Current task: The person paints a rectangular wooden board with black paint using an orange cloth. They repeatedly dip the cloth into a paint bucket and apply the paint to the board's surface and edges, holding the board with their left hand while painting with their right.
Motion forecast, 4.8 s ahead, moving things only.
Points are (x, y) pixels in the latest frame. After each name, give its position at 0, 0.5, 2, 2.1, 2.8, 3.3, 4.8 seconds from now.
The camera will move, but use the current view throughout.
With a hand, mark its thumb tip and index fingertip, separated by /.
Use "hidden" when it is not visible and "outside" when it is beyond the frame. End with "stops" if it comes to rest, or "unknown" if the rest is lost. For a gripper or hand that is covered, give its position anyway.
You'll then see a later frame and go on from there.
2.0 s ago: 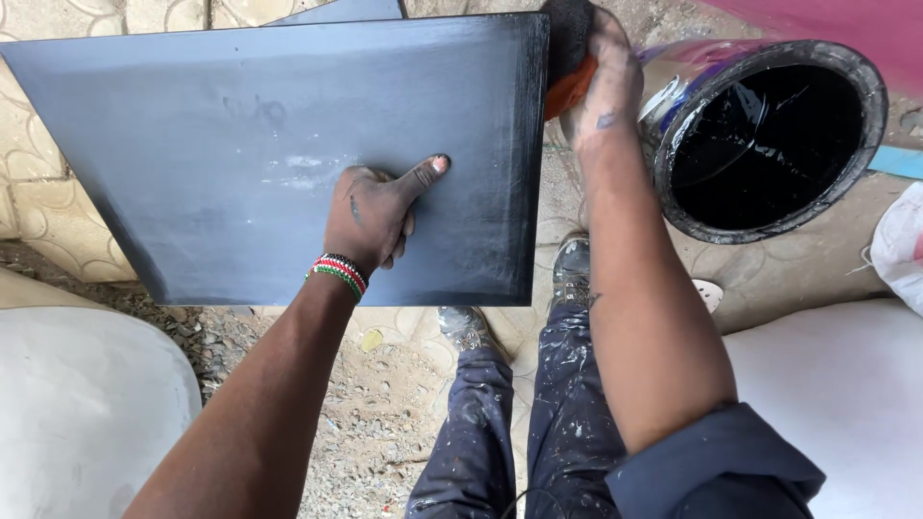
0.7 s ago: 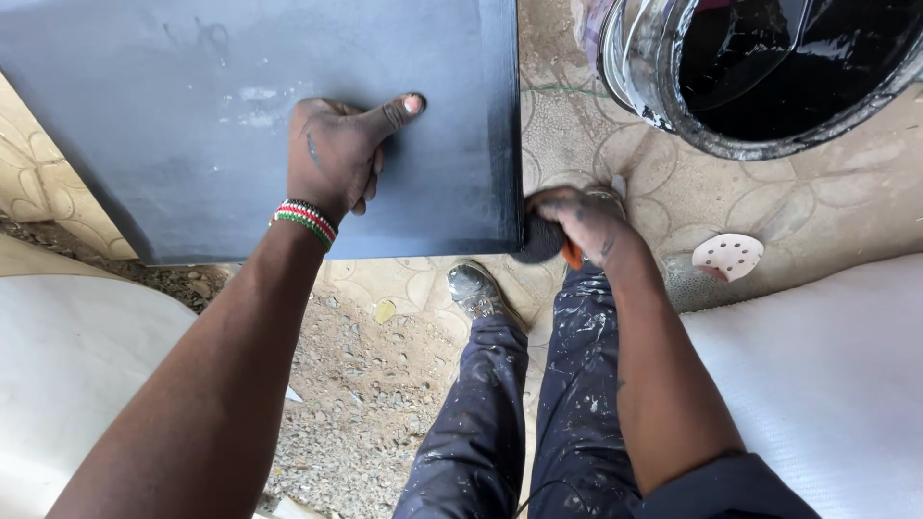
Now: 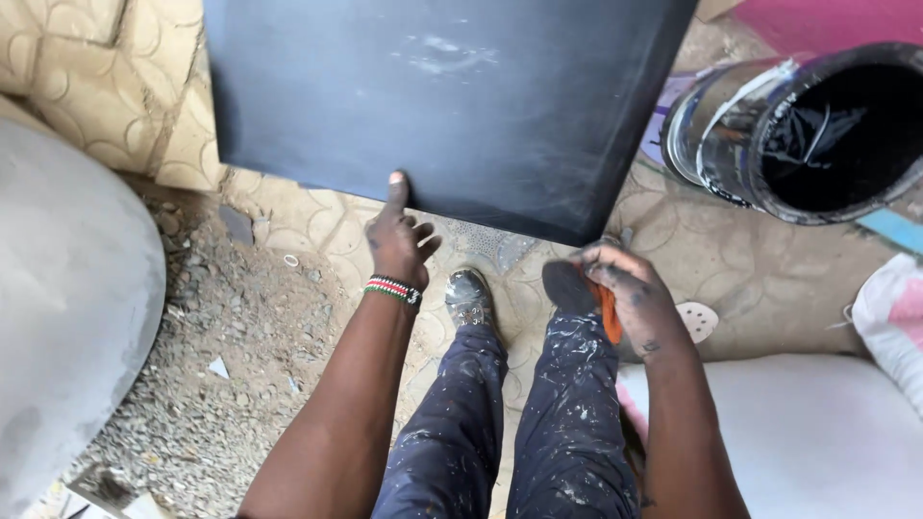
black rectangular wooden board: (440, 65) (447, 64) (410, 141) (409, 124) outside (418, 13) (452, 53)
paint-stained orange cloth: (584, 296) (557, 196) (736, 78) (711, 70) (717, 167) (702, 191) (799, 160)
left hand: (402, 177)/(407, 209) (410, 163)/(423, 174) outside/(357, 41) outside/(394, 22) (560, 168)/(536, 90) (572, 91)/(547, 112) (724, 199)/(718, 163)
right hand: (591, 271)/(572, 251) (550, 189)/(579, 154) (762, 79)/(775, 57) (727, 80)/(737, 48) (720, 187)/(740, 153) (717, 183)/(739, 171) (805, 145)/(797, 135)

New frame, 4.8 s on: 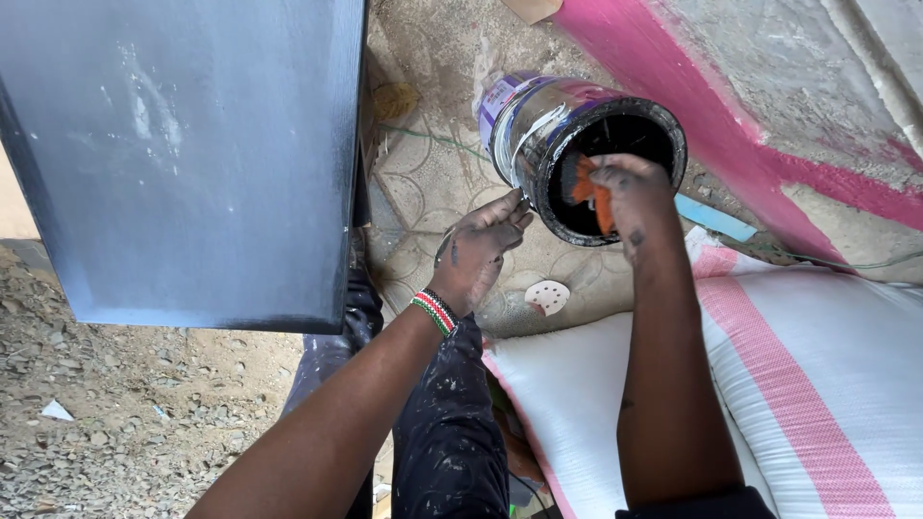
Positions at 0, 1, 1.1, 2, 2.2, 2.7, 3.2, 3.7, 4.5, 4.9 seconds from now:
black rectangular wooden board: (187, 115) (187, 115) (187, 115) (187, 115) (187, 115) (187, 115) (214, 114) (222, 108) (181, 36) (169, 11)
paint-stained orange cloth: (586, 187) (589, 202) (592, 187) (570, 214) (507, 240) (490, 253) (419, 242) (421, 259) (418, 17) outside
left hand: (522, 232)/(521, 191) (522, 252)/(529, 201) (524, 254)/(530, 201) (475, 232)/(490, 194) (421, 219)/(418, 210) (388, 151)/(371, 162) (297, 60)/(262, 152) (303, 56)/(259, 140) (297, 59)/(267, 140) (292, 49)/(249, 134)
right hand: (586, 176)/(584, 162) (598, 188)/(598, 174) (579, 189)/(584, 176) (582, 201)/(576, 180) (519, 225)/(509, 204) (499, 242)/(485, 219) (428, 240)/(426, 233) (429, 261)/(424, 261) (422, 30)/(414, 4) outside

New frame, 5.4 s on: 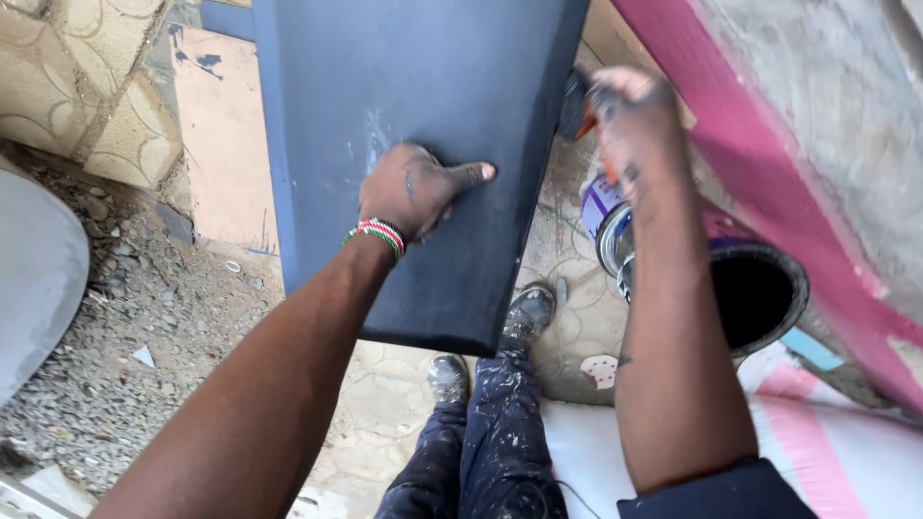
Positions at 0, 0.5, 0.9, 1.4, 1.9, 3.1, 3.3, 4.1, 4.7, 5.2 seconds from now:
black rectangular wooden board: (411, 144) (430, 190) (424, 191) (420, 153) (411, 117) (430, 173) (425, 203) (404, 181) (374, 160) (333, 156)
paint-stained orange cloth: (581, 110) (505, 354) (510, 336) (523, 299) (608, 23) (557, 210) (540, 265) (586, 360) (493, 349) (673, 49)
left hand: (497, 160)/(443, 214) (498, 155)/(437, 197) (494, 156)/(433, 201) (493, 158)/(437, 204) (490, 151)/(431, 213) (502, 171)/(445, 212) (502, 165)/(445, 210) (405, 313)/(387, 319) (340, 289)/(346, 287) (403, 210)/(369, 194)
right hand: (598, 97)/(592, 72) (513, 344)/(505, 330) (512, 324)/(498, 305) (512, 273)/(497, 267) (613, 13)/outside (566, 201)/(540, 170) (548, 257)/(529, 230) (579, 330)/(563, 320) (493, 318)/(485, 308) (667, 65)/(674, 38)

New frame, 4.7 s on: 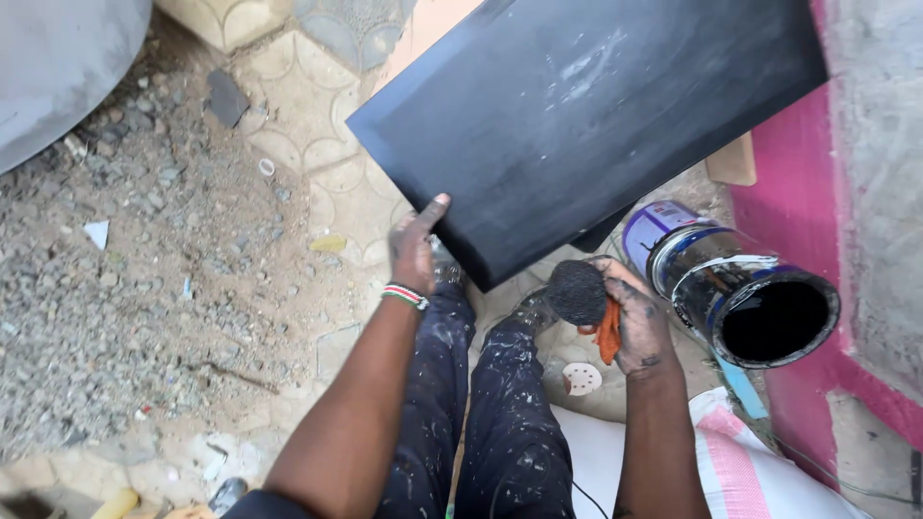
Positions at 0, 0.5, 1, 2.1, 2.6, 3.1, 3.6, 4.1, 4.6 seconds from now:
black rectangular wooden board: (591, 94) (597, 69) (583, 79) (624, 168) stops
paint-stained orange cloth: (588, 303) (846, 101) (481, 269) (711, 278) (742, 316) (730, 329) (741, 335) (732, 333) (736, 344)
left hand: (445, 211)/(441, 212) (554, 155)/(539, 128) (552, 162)/(536, 124) (694, 322)/(693, 303) (697, 324)/(703, 291) (702, 328)/(709, 286) (695, 333)/(702, 293) (695, 343)/(691, 310) (695, 347)/(693, 309)
right hand: (601, 275)/(590, 266) (835, 112)/(851, 94) (482, 283)/(479, 270) (724, 283)/(722, 274) (756, 300)/(743, 288) (746, 326)/(745, 311) (756, 332)/(767, 324) (727, 331)/(724, 320) (731, 344)/(726, 335)

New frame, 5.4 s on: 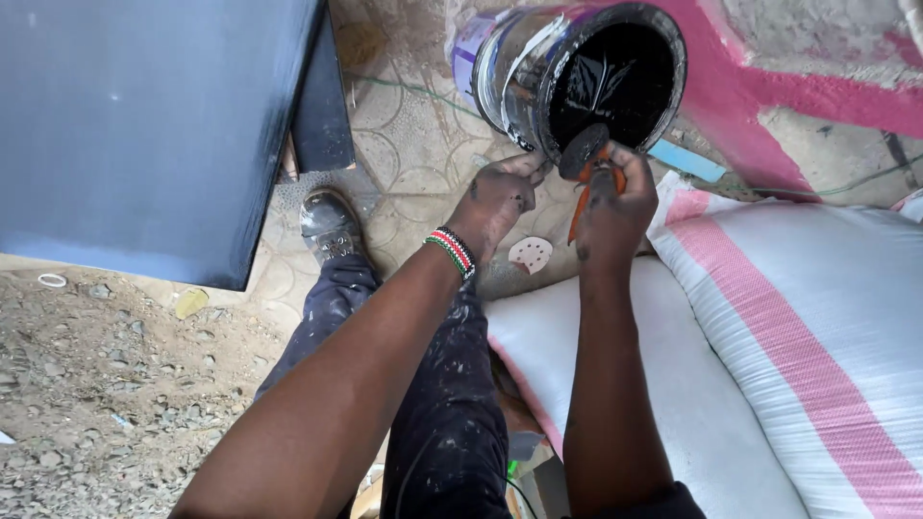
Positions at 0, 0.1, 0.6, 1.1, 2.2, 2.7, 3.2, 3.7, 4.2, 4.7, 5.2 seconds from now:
black rectangular wooden board: (137, 101) (137, 101) (137, 101) (137, 101) (137, 101) (137, 101) (34, 168) (55, 168) (75, 166) (89, 158) (104, 157)
paint-stained orange cloth: (588, 163) (578, 189) (537, 266) (525, 274) (362, 254) (126, 131) (153, 93) (157, 98) (161, 99) (158, 98) (167, 102)
round perforated sanding disc: (529, 255) (529, 255) (529, 255) (524, 260) (446, 243) (397, 182) (398, 166) (406, 172) (412, 168) (424, 145) (422, 161)
left hand: (540, 206)/(555, 148) (531, 208)/(548, 153) (543, 274)/(542, 271) (528, 282)/(525, 280) (388, 255)/(374, 250) (162, 129)/(168, 139) (165, 97)/(158, 107) (163, 99)/(161, 106) (167, 98)/(161, 104) (171, 100)/(166, 108) (174, 102)/(165, 106)
right hand: (598, 170)/(602, 151) (587, 193)/(588, 174) (533, 273)/(540, 256) (530, 258)/(547, 242) (423, 237)/(414, 213) (333, 172)/(348, 165) (324, 158)/(352, 166) (328, 156)/(360, 164) (323, 158)/(361, 164) (331, 147)/(366, 158) (326, 148)/(365, 156)

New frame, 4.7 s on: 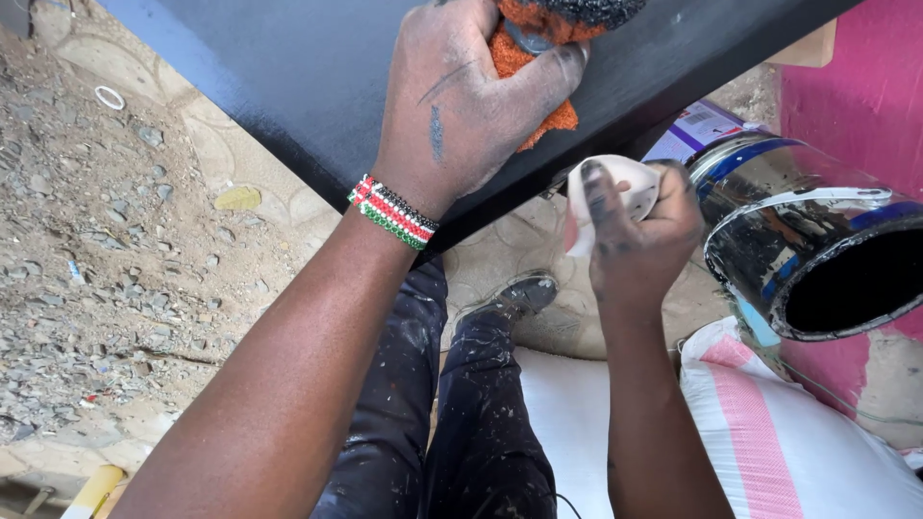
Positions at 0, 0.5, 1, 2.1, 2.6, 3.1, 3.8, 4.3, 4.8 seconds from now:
black rectangular wooden board: (389, 50) (389, 53) (386, 47) (526, 74) (430, 68) stops
paint-stained orange cloth: (545, 46) (550, 57) (544, 54) (382, 127) (577, 317) (738, 365) (736, 258) (798, 276) (814, 302)
round perforated sanding disc: (611, 199) (595, 210) (581, 256) (507, 261) (591, 166) stops
left hand: (563, 59)/(536, 59) (564, 63)/(537, 58) (573, 63)/(546, 54) (424, 139)/(408, 125) (586, 326)/(576, 290) (692, 406)/(638, 394) (753, 325)/(731, 297) (743, 309)/(745, 266) (750, 313)/(755, 263)
right hand: (585, 172)/(615, 205) (589, 173)/(620, 204) (583, 242)/(598, 237) (464, 269)/(497, 267) (646, 285)/(612, 271) (765, 362)/(762, 323) (774, 230)/(767, 217) (825, 270)/(810, 249) (832, 287)/(809, 268)

